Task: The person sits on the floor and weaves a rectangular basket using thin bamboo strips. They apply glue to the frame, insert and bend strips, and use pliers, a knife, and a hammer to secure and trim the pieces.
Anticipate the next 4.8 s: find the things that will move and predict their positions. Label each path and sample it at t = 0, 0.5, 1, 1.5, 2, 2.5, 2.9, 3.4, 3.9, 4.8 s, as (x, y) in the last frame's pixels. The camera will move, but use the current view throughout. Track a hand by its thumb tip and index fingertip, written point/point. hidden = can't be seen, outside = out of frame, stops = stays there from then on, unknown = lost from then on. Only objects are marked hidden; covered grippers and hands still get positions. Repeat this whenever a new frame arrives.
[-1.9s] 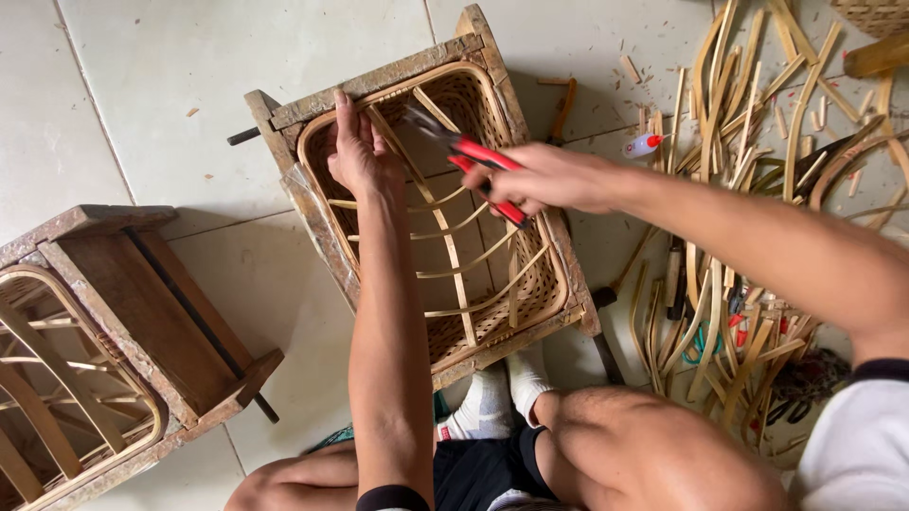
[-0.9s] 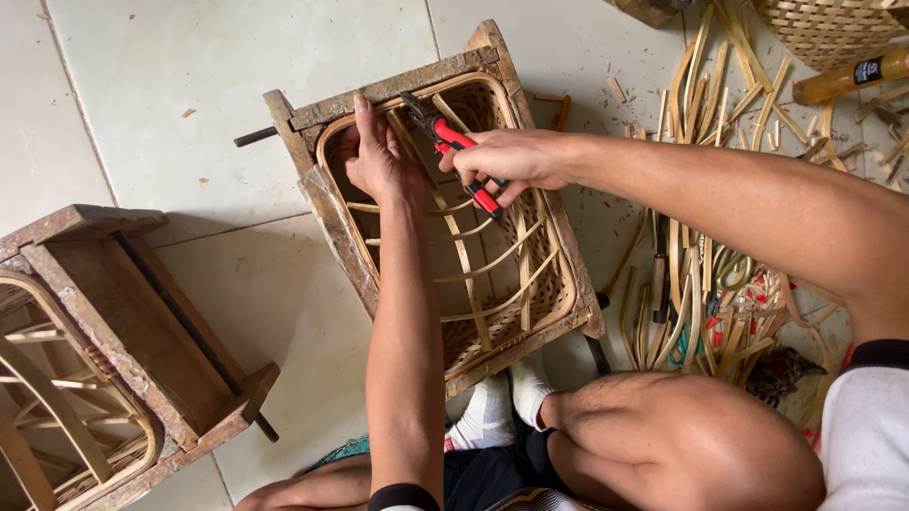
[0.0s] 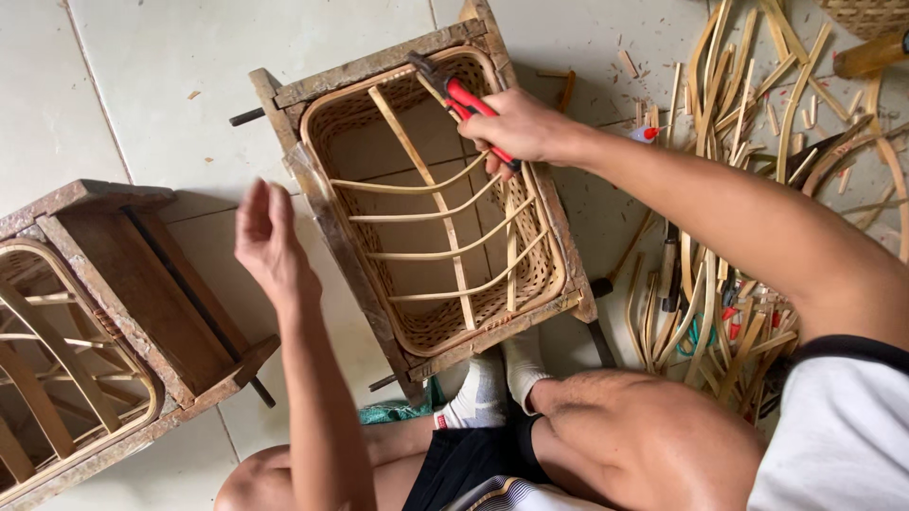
red-handled pliers: (463, 102) (554, 189) (620, 302) (608, 309) (610, 270) (599, 263) stops
small glue bottle with red nozzle: (643, 135) (643, 135) (643, 135) (643, 135) (643, 135) (643, 135) (633, 142) (582, 133) (442, 92) (381, 74)
woven bamboo basket in a wooden frame mold: (430, 203) (430, 203) (426, 225) (431, 209) stops
left hand: (281, 190)/(261, 174) (367, 298)/(336, 264) (392, 355)/(366, 330) (446, 375)/(455, 346) (437, 373)/(452, 345) (435, 384)/(420, 355) (428, 385)/(410, 359) (370, 316)/(346, 289) (328, 150)/(252, 118) (323, 159)/(253, 107)
right hand: (460, 131)/(478, 144) (562, 231)/(564, 228) (613, 323)/(620, 319) (610, 337)/(617, 327) (601, 291)/(615, 280) (620, 161)/(668, 128) (614, 118)/(631, 107) (564, 158)/(568, 121) (447, 121)/(443, 77) (399, 98)/(386, 57)

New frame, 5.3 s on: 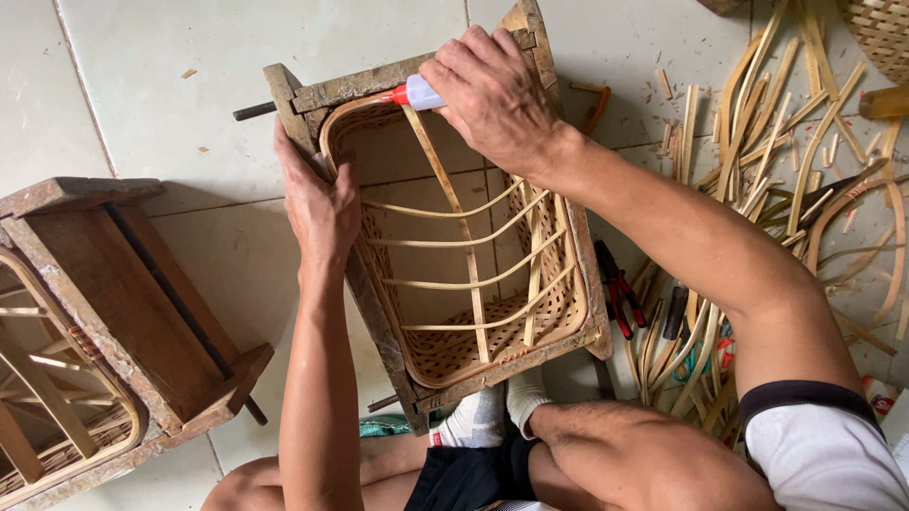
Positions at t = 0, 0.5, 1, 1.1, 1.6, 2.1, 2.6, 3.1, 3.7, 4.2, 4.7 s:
small glue bottle with red nozzle: (420, 92) (457, 88) (457, 85) (474, 81) (499, 76) (538, 66) (591, 105) (566, 174) (572, 214) (573, 220) (564, 197)
woven bamboo basket in a wooden frame mold: (452, 231) (447, 228) (445, 232) (443, 233) (441, 233) (434, 227) (427, 224) (424, 222) (421, 216) stops
left hand: (343, 169)/(274, 111) (338, 169)/(269, 117) (336, 171)/(266, 121) (334, 173)/(265, 122) (330, 173)/(268, 116) (324, 174)/(264, 124) (320, 176)/(262, 128) (312, 178)/(258, 128) (309, 174)/(259, 121) (321, 147)/(242, 102) (327, 138)/(233, 88)
right hand: (433, 101)/(430, 68) (471, 96)/(465, 65) (476, 88)/(468, 65) (488, 77)/(485, 58) (507, 73)/(510, 53) (550, 74)/(547, 47) (573, 125)/(596, 94) (564, 175)/(557, 189) (570, 216)/(560, 219) (571, 215)/(561, 220) (564, 193)/(555, 204)

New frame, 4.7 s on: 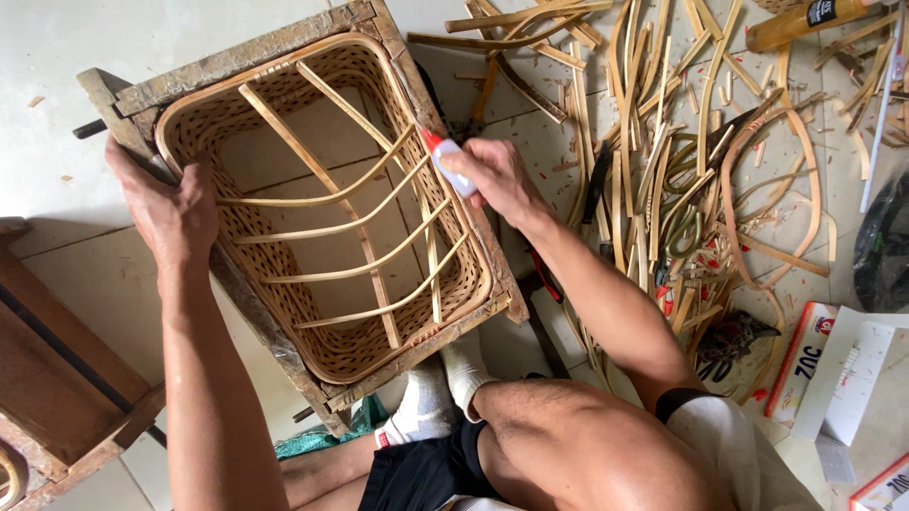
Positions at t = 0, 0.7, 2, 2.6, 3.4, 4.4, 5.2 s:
small glue bottle with red nozzle: (450, 165) (478, 222) (532, 318) (514, 306) (489, 313) (459, 334) (435, 347)
woven bamboo basket in a wooden frame mold: (324, 207) (317, 203) (332, 219) (336, 222) (352, 225) (365, 225) (373, 223)
left hand: (207, 144)/(82, 103) (202, 138)/(96, 96) (318, 363)/(280, 339) (349, 379)/(297, 354) (362, 377)/(303, 347) (371, 371)/(310, 340) (371, 375)/(310, 338)
right hand: (452, 162)/(455, 177) (477, 222)/(479, 229) (529, 322)/(531, 319) (520, 321)/(517, 288) (500, 324)/(490, 300) (473, 338)/(455, 317) (455, 353)/(437, 331)

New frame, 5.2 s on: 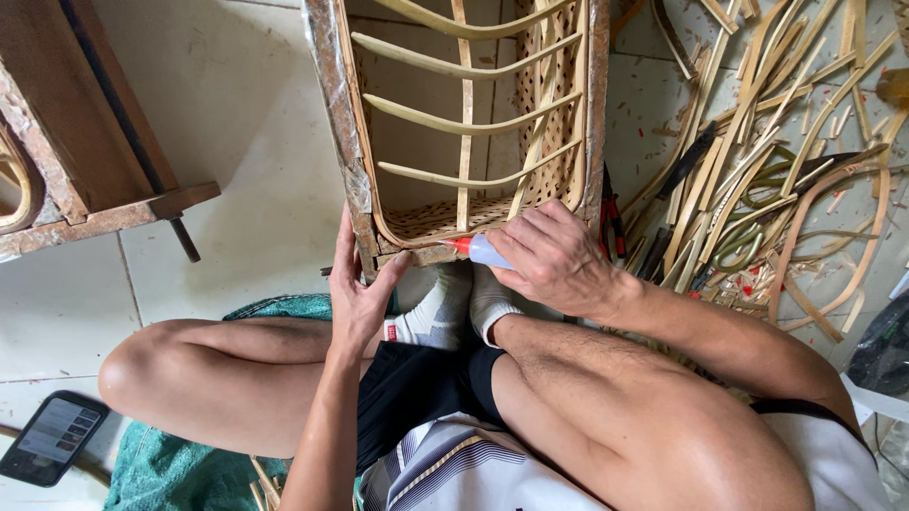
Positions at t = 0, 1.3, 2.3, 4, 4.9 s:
small glue bottle with red nozzle: (484, 250) (391, 144) (378, 65) hidden outside
woven bamboo basket in a wooden frame mold: (466, 97) (471, 92) (469, 107) (454, 76) (452, 72)
left hand: (405, 258)/(352, 198) (383, 237)/(357, 198) (383, 242)/(357, 195) (382, 254)/(356, 207) (310, 188)/(319, 169)
right hand: (500, 264)/(495, 232) (397, 141)/(376, 123) (401, 36)/(384, 29) unknown

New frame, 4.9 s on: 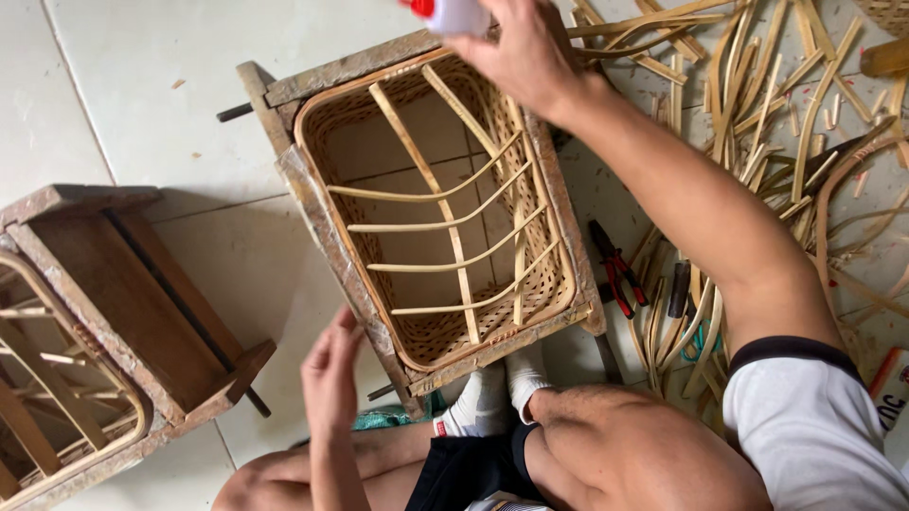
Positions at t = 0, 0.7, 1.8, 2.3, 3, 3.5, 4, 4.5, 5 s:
small glue bottle with red nozzle: (450, 13) (454, 56) outside (542, 69) (534, 161) (424, 197) (333, 216) (317, 212) (331, 238)
woven bamboo basket in a wooden frame mold: (433, 210) (434, 209) (424, 205) (303, 109) (373, 191) (375, 207) (365, 208) (356, 205) (359, 213)
left hand: (343, 326)/(347, 303) (264, 163)/(293, 159) (193, 120)/(223, 124) outside (372, 361)/(359, 346) (308, 445)/(277, 419) (306, 254)/(261, 244) (306, 264)/(272, 256) (305, 263)/(267, 256)
right hand: (451, 49)/(457, 5) (472, 57)/(466, 28) outside outside (534, 175)/(528, 149) (424, 232)/(425, 198) (331, 229)/(355, 228) (307, 223)/(331, 226) (332, 245)/(346, 241)

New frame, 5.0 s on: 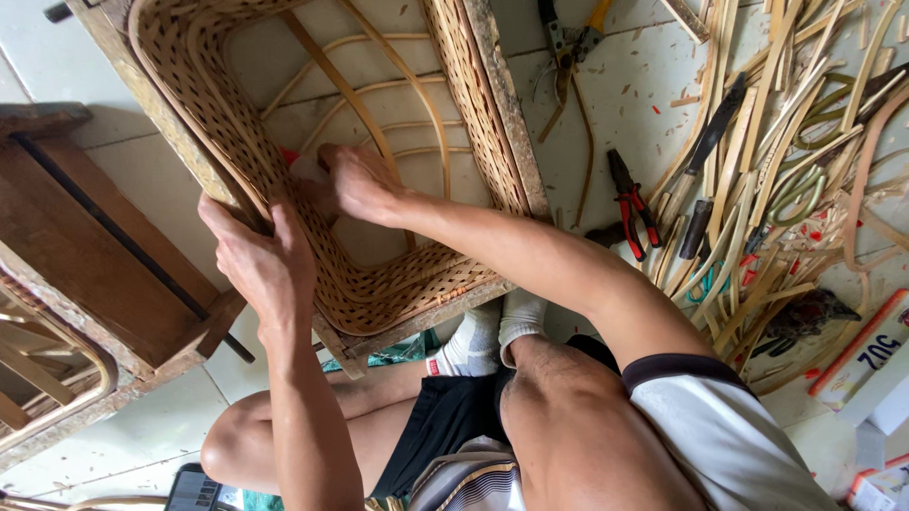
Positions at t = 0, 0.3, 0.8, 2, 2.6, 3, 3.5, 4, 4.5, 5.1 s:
small glue bottle with red nozzle: (305, 168) (304, 170) (319, 194) (405, 240) (433, 241) (457, 232) (442, 199) (423, 156) (405, 171) (414, 131)
woven bamboo basket in a wooden frame mold: (330, 142) (331, 145) (338, 151) (358, 163) (343, 139) (343, 147) (343, 140) (330, 187) (342, 230) (338, 238)
left hand: (271, 201)/(224, 193) (270, 204)/(223, 192) (266, 203)/(222, 192) (292, 184)/(207, 163) (331, 269)/(255, 234) (339, 273)/(248, 237) (328, 287)/(257, 240) (257, 285)/(158, 199) (304, 289)/(238, 200) (297, 304)/(215, 214)
right hand: (306, 176)/(324, 171) (296, 187)/(325, 181) (315, 214)/(338, 198) (447, 233)/(442, 230) (457, 230)/(453, 228) (479, 223)/(471, 220) (486, 221)/(488, 211) (453, 126)/(429, 126) (414, 159)/(404, 151) (442, 107)/(423, 103)

